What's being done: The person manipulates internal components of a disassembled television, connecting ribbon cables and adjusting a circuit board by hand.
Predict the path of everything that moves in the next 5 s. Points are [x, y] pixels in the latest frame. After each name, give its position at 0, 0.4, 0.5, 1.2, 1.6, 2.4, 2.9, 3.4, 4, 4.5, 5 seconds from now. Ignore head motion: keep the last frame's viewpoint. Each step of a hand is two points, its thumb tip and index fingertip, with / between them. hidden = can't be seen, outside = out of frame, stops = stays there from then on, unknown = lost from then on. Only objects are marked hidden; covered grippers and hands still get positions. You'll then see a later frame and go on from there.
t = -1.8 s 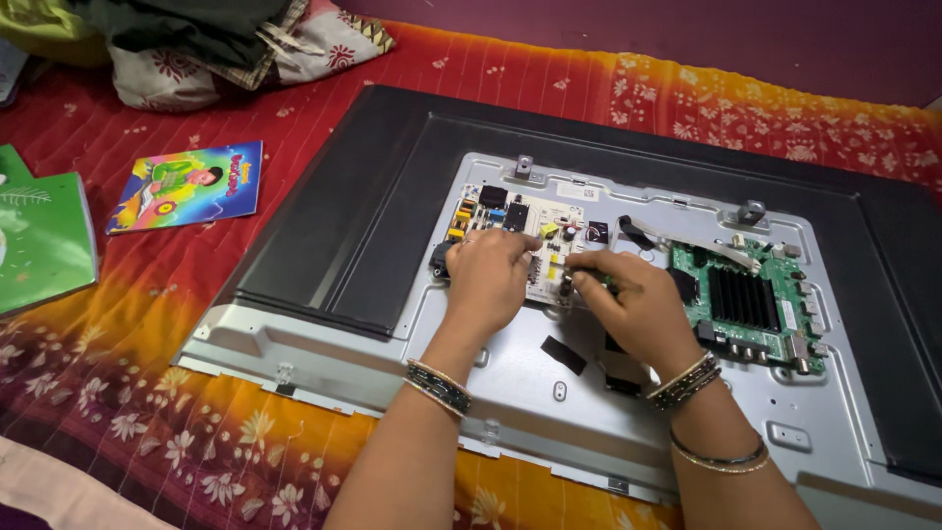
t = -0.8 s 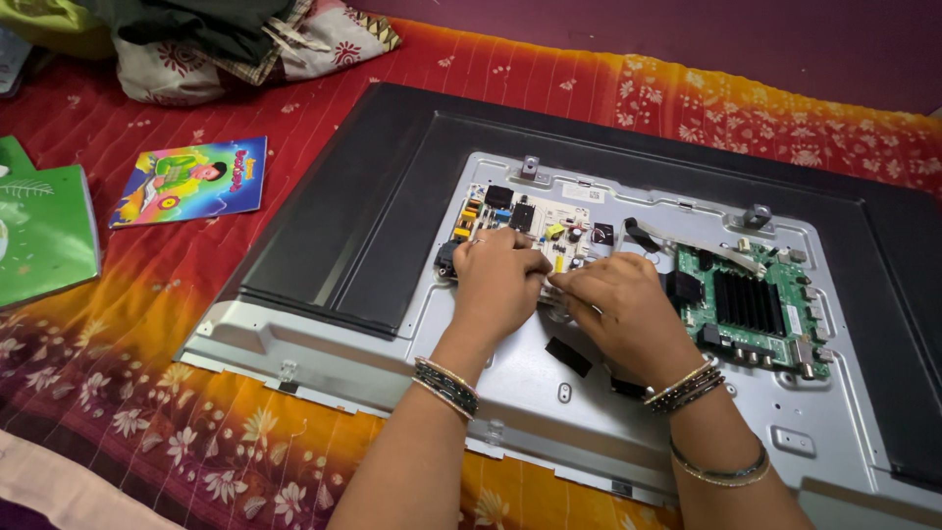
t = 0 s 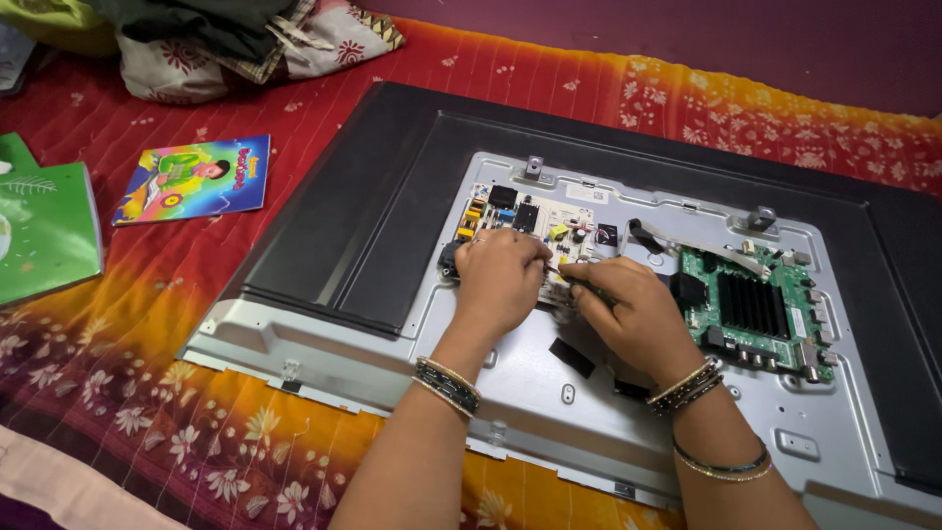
small green-handled screwdriver: [589, 286] [589, 285] [590, 285] [591, 284] [584, 286] [601, 278] [589, 282] [586, 285] hidden hidden [629, 256]
left hand: [538, 262]/[545, 257] [542, 272]/[547, 268] [539, 274]/[547, 270] [540, 281]/[545, 257] [543, 279]/[546, 263] [540, 271]/[550, 246] [548, 255]/[546, 255] [559, 252]/[548, 257] [560, 254]/[553, 261] [565, 261]/[551, 271] [558, 254]/[551, 254]
right hand: [579, 293]/[569, 270] [568, 300]/[557, 281] [563, 305]/[553, 285] [579, 288]/[569, 266] [573, 292]/[564, 268] [581, 279]/[573, 259] [584, 290]/[570, 264] [579, 293]/[567, 268] [573, 301]/[559, 269] [571, 307]/[562, 282] [617, 258]/[611, 231]

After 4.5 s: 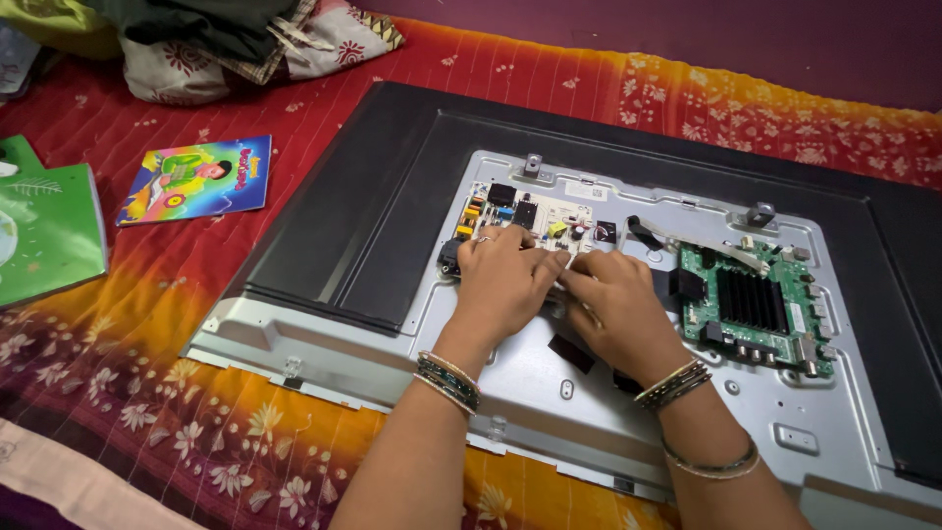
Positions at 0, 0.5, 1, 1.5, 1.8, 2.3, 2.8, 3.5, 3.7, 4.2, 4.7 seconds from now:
small green-handled screwdriver: hidden [626, 254] [649, 276] [578, 296] [578, 303] [571, 306] [575, 303] [565, 306] stops
left hand: [563, 259]/[550, 269] [556, 252]/[549, 252] [529, 276]/[531, 240] [509, 295]/[483, 225] [522, 298]/[491, 227] [520, 288]/[497, 232] [513, 287]/[496, 234] [511, 289]/[501, 233] [511, 290]/[502, 235] [497, 268]/[493, 223] [477, 245]/[476, 219]
right hand: [570, 305]/[560, 280] [614, 256]/[608, 229] [616, 264]/[605, 258] [556, 299]/[551, 283] [558, 307]/[553, 291] [565, 317]/[550, 300] [566, 314]/[551, 296] [558, 316]/[542, 295] [555, 317]/[537, 295] [555, 318]/[535, 294] [547, 317]/[528, 290]

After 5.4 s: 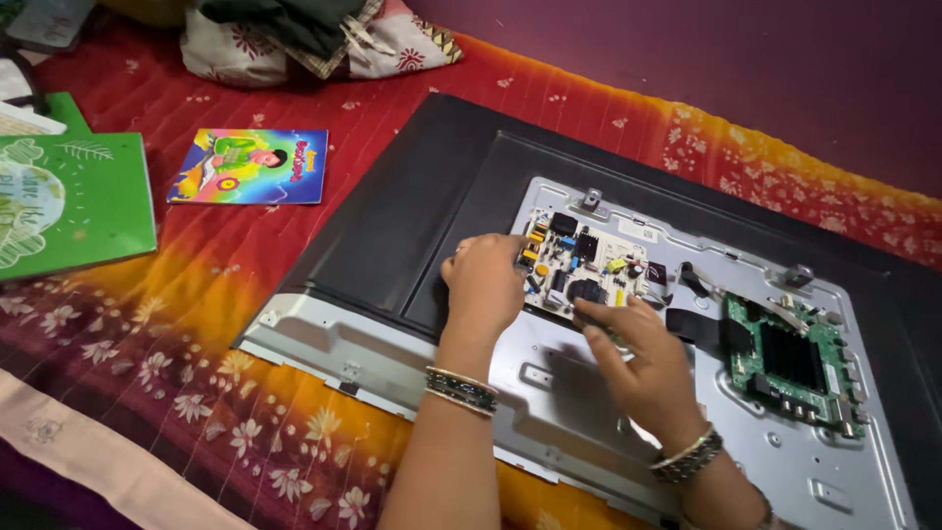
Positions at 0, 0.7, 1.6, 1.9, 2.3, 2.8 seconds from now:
left hand: [521, 273]/[526, 242] [526, 295]/[515, 257] [523, 291]/[515, 251] [519, 291]/[516, 253] [525, 295]/[521, 252] [523, 299]/[521, 256]
right hand: [590, 330]/[579, 309] [545, 350]/[543, 314] [551, 356]/[545, 313] stops

